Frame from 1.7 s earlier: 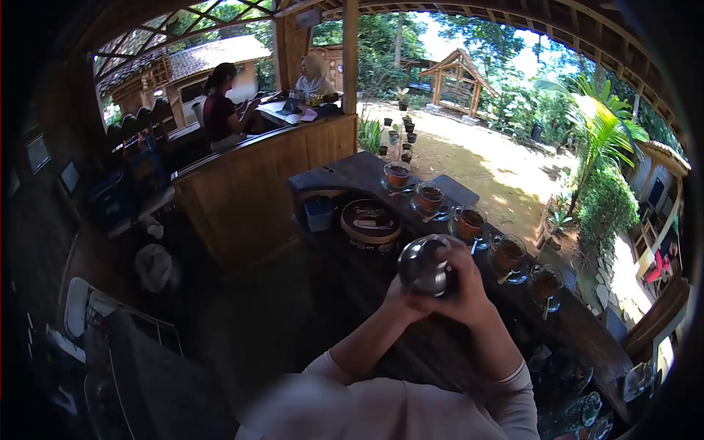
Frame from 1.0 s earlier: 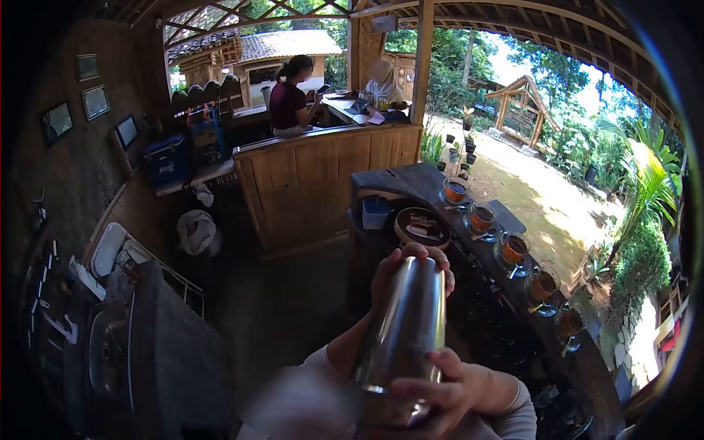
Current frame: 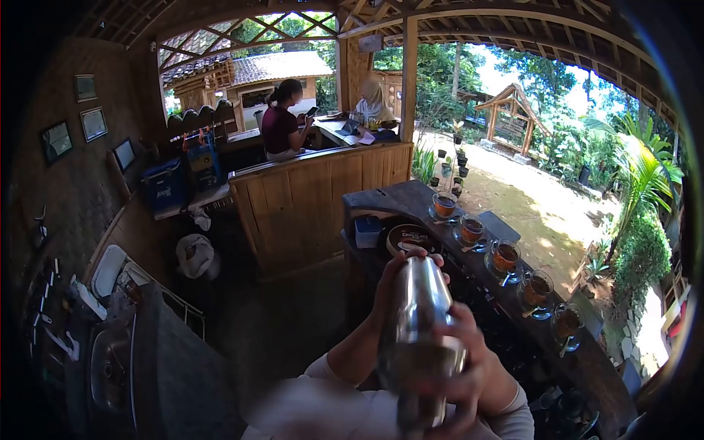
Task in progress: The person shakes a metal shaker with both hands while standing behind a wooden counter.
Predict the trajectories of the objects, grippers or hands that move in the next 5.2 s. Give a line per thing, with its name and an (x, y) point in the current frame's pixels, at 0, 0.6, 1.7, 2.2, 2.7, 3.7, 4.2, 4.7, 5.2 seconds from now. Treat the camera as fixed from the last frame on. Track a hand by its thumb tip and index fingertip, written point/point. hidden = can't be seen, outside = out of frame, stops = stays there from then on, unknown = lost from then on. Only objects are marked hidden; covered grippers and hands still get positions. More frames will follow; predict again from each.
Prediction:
stainless steel cocktail shaker: (420, 330) (419, 285) (447, 315) (518, 331) (577, 403) hidden hidden hidden (607, 402)
left hand: (397, 262)/(421, 263) (398, 284)/(418, 278) (444, 255)/(460, 258) (508, 278)/(524, 284) (590, 338)/(597, 349) unknown
right hand: (416, 377)/(428, 378) (403, 332)/(416, 296) (434, 365)/(446, 379) (503, 372)/(545, 358) (545, 439)/outside unknown

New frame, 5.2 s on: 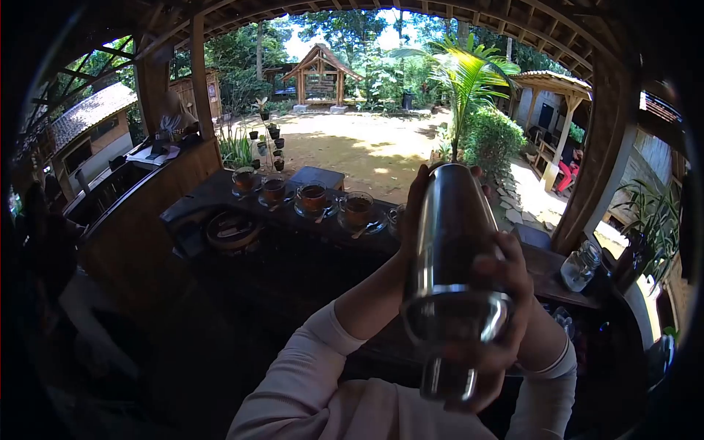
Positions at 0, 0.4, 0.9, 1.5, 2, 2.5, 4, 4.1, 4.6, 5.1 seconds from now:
stainless steel cocktail shaker: (454, 269) (346, 280) (297, 248) (303, 230) (297, 257) (306, 257) (301, 244) (288, 263) (254, 271) (210, 274)
left hand: (432, 176)/(472, 175) (336, 205)/(371, 192) (302, 217)/(325, 209) (300, 231)/(315, 225) (302, 223)/(318, 215) (268, 227)/(308, 208) (318, 276)/(277, 261) (309, 318)/(270, 327) (282, 306)/(257, 317) (237, 293)/(211, 292)
right hand: (440, 293)/(459, 282) (349, 322)/(327, 341) (294, 282)/(282, 268) (289, 253)/(290, 218) (284, 293)/(265, 274) (317, 300)/(324, 265) (332, 224)/(313, 214) (322, 236)/(301, 204) (281, 234)/(243, 230) (232, 240)/(202, 259)

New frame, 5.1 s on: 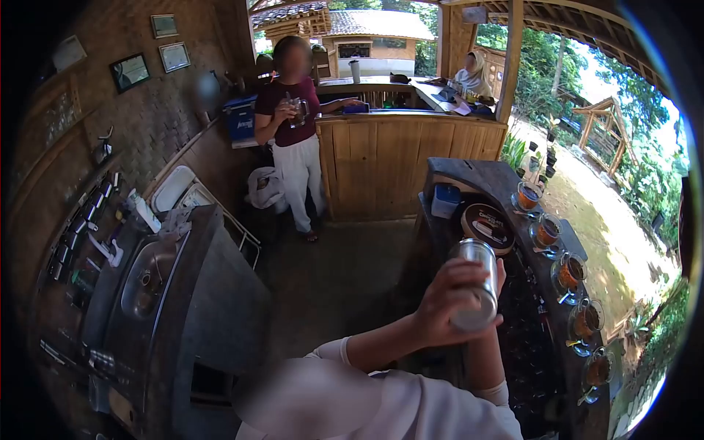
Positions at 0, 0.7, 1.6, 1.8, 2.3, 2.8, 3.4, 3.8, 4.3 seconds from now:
stainless steel cocktail shaker: (473, 284) (462, 308) (458, 294) (463, 314) (479, 315) (480, 285) (453, 304) (462, 313) (482, 302)
left hand: (489, 337)/(477, 323) (480, 381)/(467, 375) (478, 337)/(461, 323) (469, 378)/(462, 370) (467, 394)/(449, 387) (497, 323)/(483, 300) (449, 399)/(418, 391) (440, 409)/(415, 403) (479, 367)/(478, 331)
right hand: (508, 265)/(467, 252) (506, 272)/(468, 239) (485, 272)/(456, 267) (514, 282)/(479, 251) (535, 297)/(507, 248) (509, 272)/(482, 258) (510, 284)/(479, 239) (519, 293)/(489, 243) (518, 281)/(495, 258)

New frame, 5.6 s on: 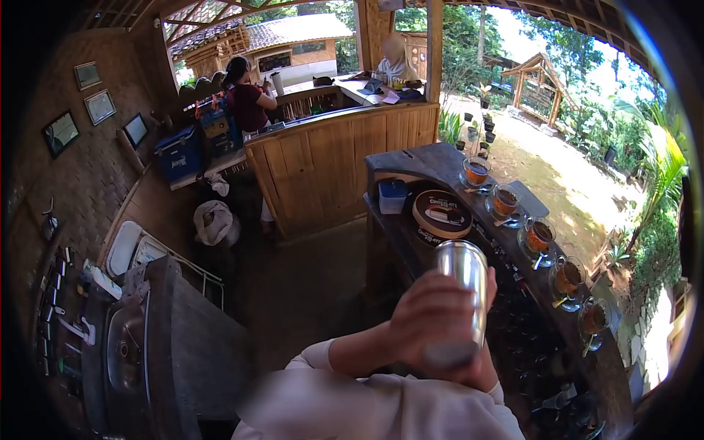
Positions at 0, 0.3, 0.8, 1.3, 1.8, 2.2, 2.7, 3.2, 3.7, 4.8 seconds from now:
stainless steel cocktail shaker: (459, 297) (459, 286) (476, 296) (483, 314) (479, 300) (463, 302) (465, 271) (481, 308) (508, 310) (518, 308)
left hand: (473, 358)/(467, 335) (482, 340)/(475, 309) (487, 353)/(487, 334) (473, 387)/(472, 372) (479, 377)/(469, 358) (466, 375)/(458, 354) (480, 322)/(465, 281) (473, 386)/(468, 366) (490, 387)/(490, 364) (482, 380)/(483, 364)
right hand: (495, 272)/(460, 254) (487, 266)/(459, 259) (510, 270)/(477, 248) (537, 295)/(497, 237) (518, 280)/(488, 245) (506, 280)/(472, 245) (495, 261)/(471, 246) (521, 276)/(492, 245) (542, 288)/(522, 255) (552, 274)/(548, 250)

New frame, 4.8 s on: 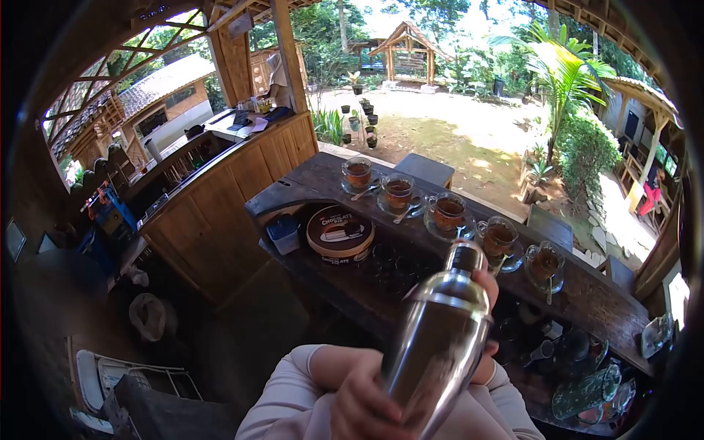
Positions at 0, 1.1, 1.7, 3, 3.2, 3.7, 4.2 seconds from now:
stainless steel cocktail shaker: (437, 343) (445, 333) (495, 267) (531, 355) (542, 283) (608, 354) (622, 379)
left hand: (420, 435)/(406, 434) (386, 414)/(360, 412) (499, 348)/(493, 335) (507, 433)/outside (570, 347)/(583, 324) (592, 420)/(599, 413) outside/(602, 433)
right hand: (469, 276)/(456, 245) (481, 301)/(498, 254) (520, 255)/(500, 228) (573, 321)/(552, 266) (556, 260)/(531, 245) (640, 332)/(632, 287) (644, 374)/(651, 322)

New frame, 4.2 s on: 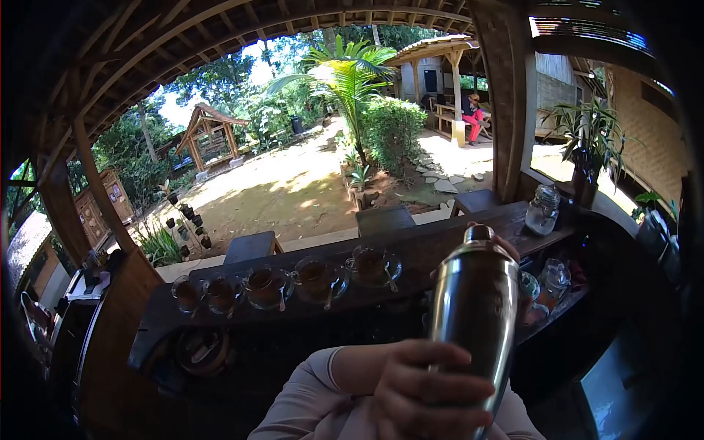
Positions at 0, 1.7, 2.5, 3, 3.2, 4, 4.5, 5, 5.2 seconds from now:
stainless steel cocktail shaker: (472, 324) (411, 237) (277, 322) (268, 362) (253, 359) (247, 354) (238, 367) (249, 376) (224, 339)
left hand: (488, 399)/(469, 397) (469, 266)/(423, 228) (320, 353)/(274, 350) (302, 399)/(254, 406) (300, 404)/(251, 414) (279, 390)/(235, 385) (280, 410)/(231, 409) (303, 424)/(251, 429) (247, 358)/(208, 355)
right hand: (519, 284)/(479, 246) (455, 258)/(424, 242) (312, 292)/(277, 287) (292, 319)/(249, 310) (276, 319)/(242, 306) (273, 316)/(251, 309) (263, 333)/(239, 315) (260, 332)/(227, 308) (245, 311)/(229, 299)

